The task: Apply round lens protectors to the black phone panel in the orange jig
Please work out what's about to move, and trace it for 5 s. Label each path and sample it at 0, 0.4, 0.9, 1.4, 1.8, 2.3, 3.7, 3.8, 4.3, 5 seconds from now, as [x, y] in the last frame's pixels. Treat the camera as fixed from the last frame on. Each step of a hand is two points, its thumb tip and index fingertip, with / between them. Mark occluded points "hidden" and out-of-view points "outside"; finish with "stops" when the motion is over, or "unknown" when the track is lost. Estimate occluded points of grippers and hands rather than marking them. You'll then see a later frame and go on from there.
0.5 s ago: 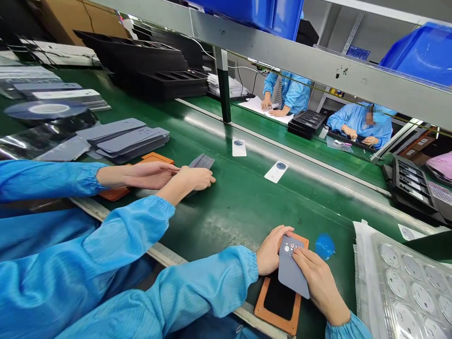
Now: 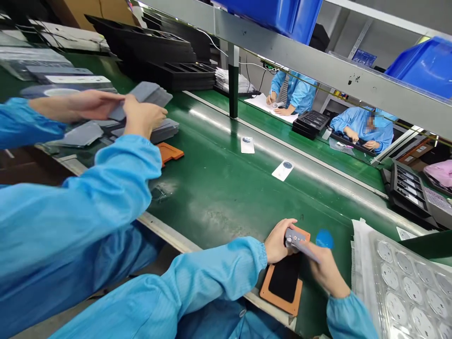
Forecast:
white and grey phone back cover: [302, 247] [327, 238] [294, 260] [293, 261] stops
left hand: [293, 250]/[298, 222] [294, 255]/[299, 222] [285, 250]/[293, 244] [286, 247]/[293, 242] [285, 251]/[291, 245] [280, 249]/[294, 243] [291, 237]/[295, 230] [291, 238]/[295, 231] [292, 238]/[297, 226] [293, 245]/[298, 225]
right hand: [312, 250]/[297, 239] [321, 243]/[317, 237] [305, 257]/[298, 244] [304, 256]/[297, 243] [305, 259]/[295, 239] [307, 267]/[296, 243] [305, 267]/[296, 243] [305, 268]/[296, 243] [308, 270]/[297, 246] [306, 282]/[293, 257]

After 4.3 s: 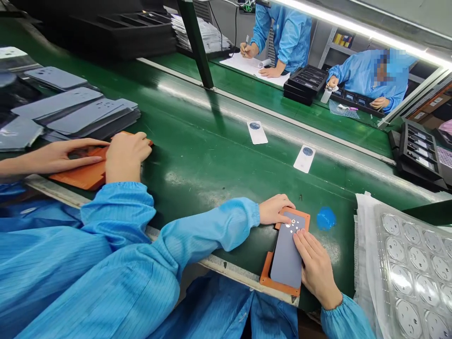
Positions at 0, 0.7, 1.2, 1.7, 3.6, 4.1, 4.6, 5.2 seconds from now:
white and grey phone back cover: [288, 250] [288, 250] [330, 235] [342, 264] hidden [326, 225] [343, 325] [330, 245]
left hand: [289, 224]/[294, 210] [290, 232]/[295, 209] [303, 238]/[303, 235] [305, 250]/[309, 252] unknown
right hand: [307, 256]/[294, 234] [305, 269]/[290, 246] [325, 241]/[325, 230] [313, 253]/[315, 254] unknown

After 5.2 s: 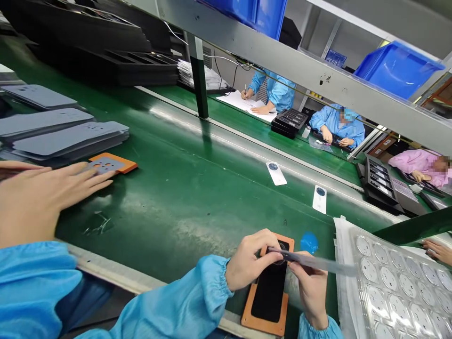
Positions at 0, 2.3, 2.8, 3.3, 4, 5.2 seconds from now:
white and grey phone back cover: [311, 262] [309, 191] stops
white and grey phone back cover: [320, 199] [270, 209] [265, 206] [260, 203] [261, 201] [278, 225]
round lens protector: hidden hidden hidden [285, 259] [272, 252] [273, 250]
left hand: [281, 254]/[280, 258] [276, 214]/[273, 214] unknown

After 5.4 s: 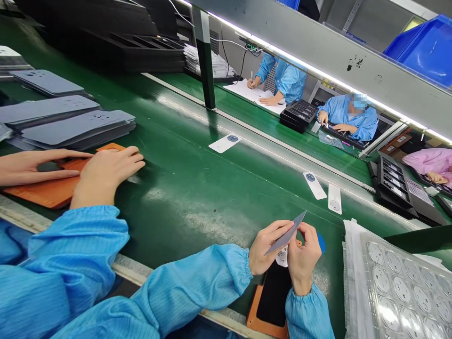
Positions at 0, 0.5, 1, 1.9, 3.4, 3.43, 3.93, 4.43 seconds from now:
white and grey phone back cover: [286, 234] [288, 234] [288, 236] [291, 286] [279, 292] [280, 292] [320, 282] [317, 284]
left hand: [289, 240]/[297, 225] [289, 242]/[298, 225] [290, 244]/[299, 225] [282, 273]/[294, 264] [271, 290]/[278, 275] [271, 290]/[279, 276] [292, 277]/[295, 264] [307, 286]/[310, 291]
right hand: [296, 228]/[294, 228] [298, 230]/[294, 227] [298, 230]/[295, 227] [313, 285]/[305, 264] [298, 308]/[286, 274] [298, 309]/[286, 274] [317, 285]/[313, 279] [312, 279]/[299, 279]

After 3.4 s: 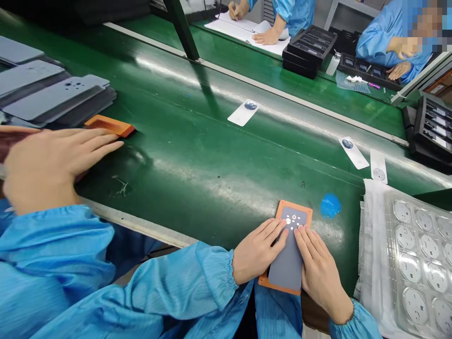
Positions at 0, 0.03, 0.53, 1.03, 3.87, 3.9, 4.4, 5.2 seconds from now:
white and grey phone back cover: [288, 249] [289, 248] [331, 243] [328, 245] [364, 160] stops
white and grey phone back cover: [353, 153] [353, 153] [353, 153] [353, 153] hidden hidden hidden [271, 169]
round lens protector: hidden hidden hidden hidden hidden hidden outside [316, 224]
left hand: [280, 246]/[288, 234] [280, 246]/[288, 234] [300, 238]/[303, 226] [316, 251]/[319, 255] unknown
right hand: [308, 260]/[295, 233] [308, 261]/[295, 233] [328, 244]/[323, 239] [323, 238]/[308, 238] outside outside outside [320, 218]/[322, 224]

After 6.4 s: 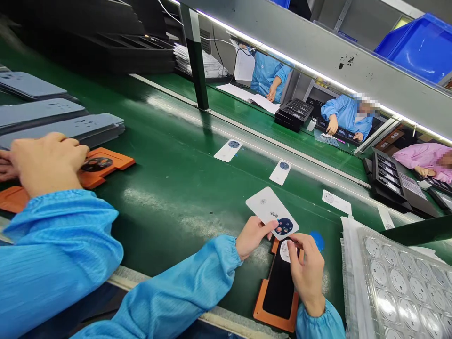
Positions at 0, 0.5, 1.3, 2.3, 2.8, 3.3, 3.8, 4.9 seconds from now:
white and grey phone back cover: [272, 213] [279, 225] [282, 230] [293, 271] [287, 276] [285, 282] [286, 282] [321, 282]
left hand: [280, 221]/[279, 226] [283, 230]/[289, 223] [283, 235]/[291, 226] [281, 263]/[291, 258] [278, 266]/[287, 257] [278, 276]/[285, 266] [268, 293]/[285, 272] [305, 283]/[312, 285]
right hand: [292, 242]/[289, 237] [291, 230]/[287, 228] [295, 230]/[293, 232] [310, 278]/[297, 261] [303, 276]/[293, 252] [303, 293]/[292, 265] [303, 300]/[292, 269] [314, 281]/[316, 276]

